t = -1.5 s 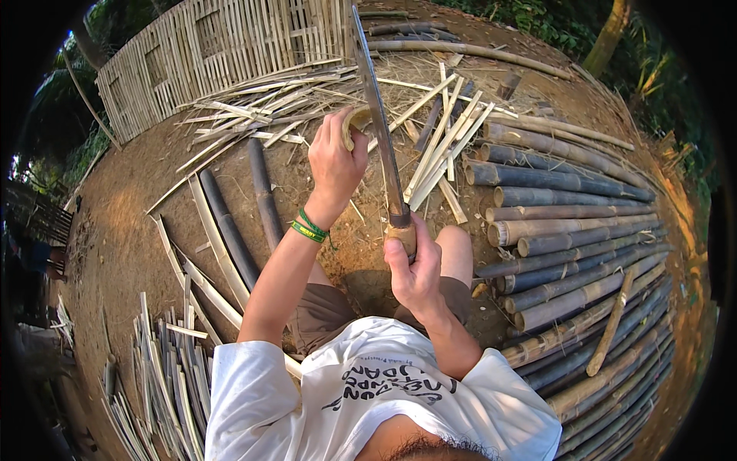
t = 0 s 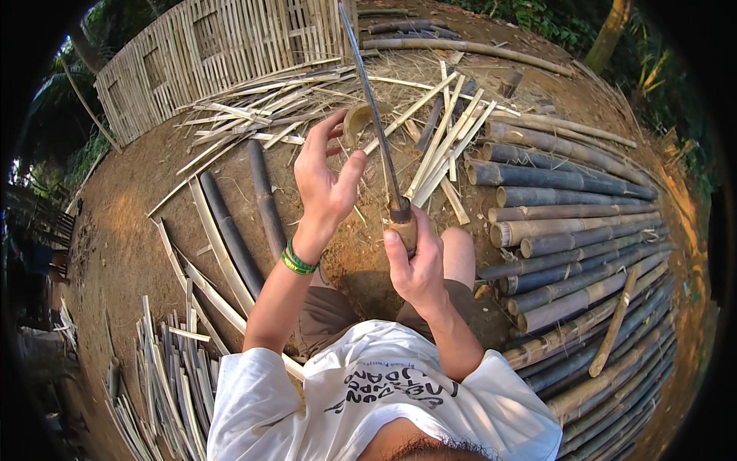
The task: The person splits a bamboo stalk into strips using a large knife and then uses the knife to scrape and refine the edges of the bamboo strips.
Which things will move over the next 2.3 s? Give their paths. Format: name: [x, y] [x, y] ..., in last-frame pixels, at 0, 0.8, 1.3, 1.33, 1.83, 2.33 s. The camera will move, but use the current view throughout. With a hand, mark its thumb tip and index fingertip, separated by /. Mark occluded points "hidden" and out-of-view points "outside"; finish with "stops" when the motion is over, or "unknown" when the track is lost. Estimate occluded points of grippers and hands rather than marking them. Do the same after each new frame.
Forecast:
large knife with wooden handle: [382, 138] [379, 132] [372, 140] [374, 140] [399, 143] [401, 120]
left hand: [356, 141]/[346, 116] [333, 120]/[340, 117] [358, 116]/[356, 112] [358, 116]/[357, 111] unknown
right hand: [386, 232]/[399, 206] [387, 234]/[394, 212] [380, 239]/[398, 212] [381, 239]/[399, 213] [401, 233]/[414, 209] [407, 220]/[414, 200]

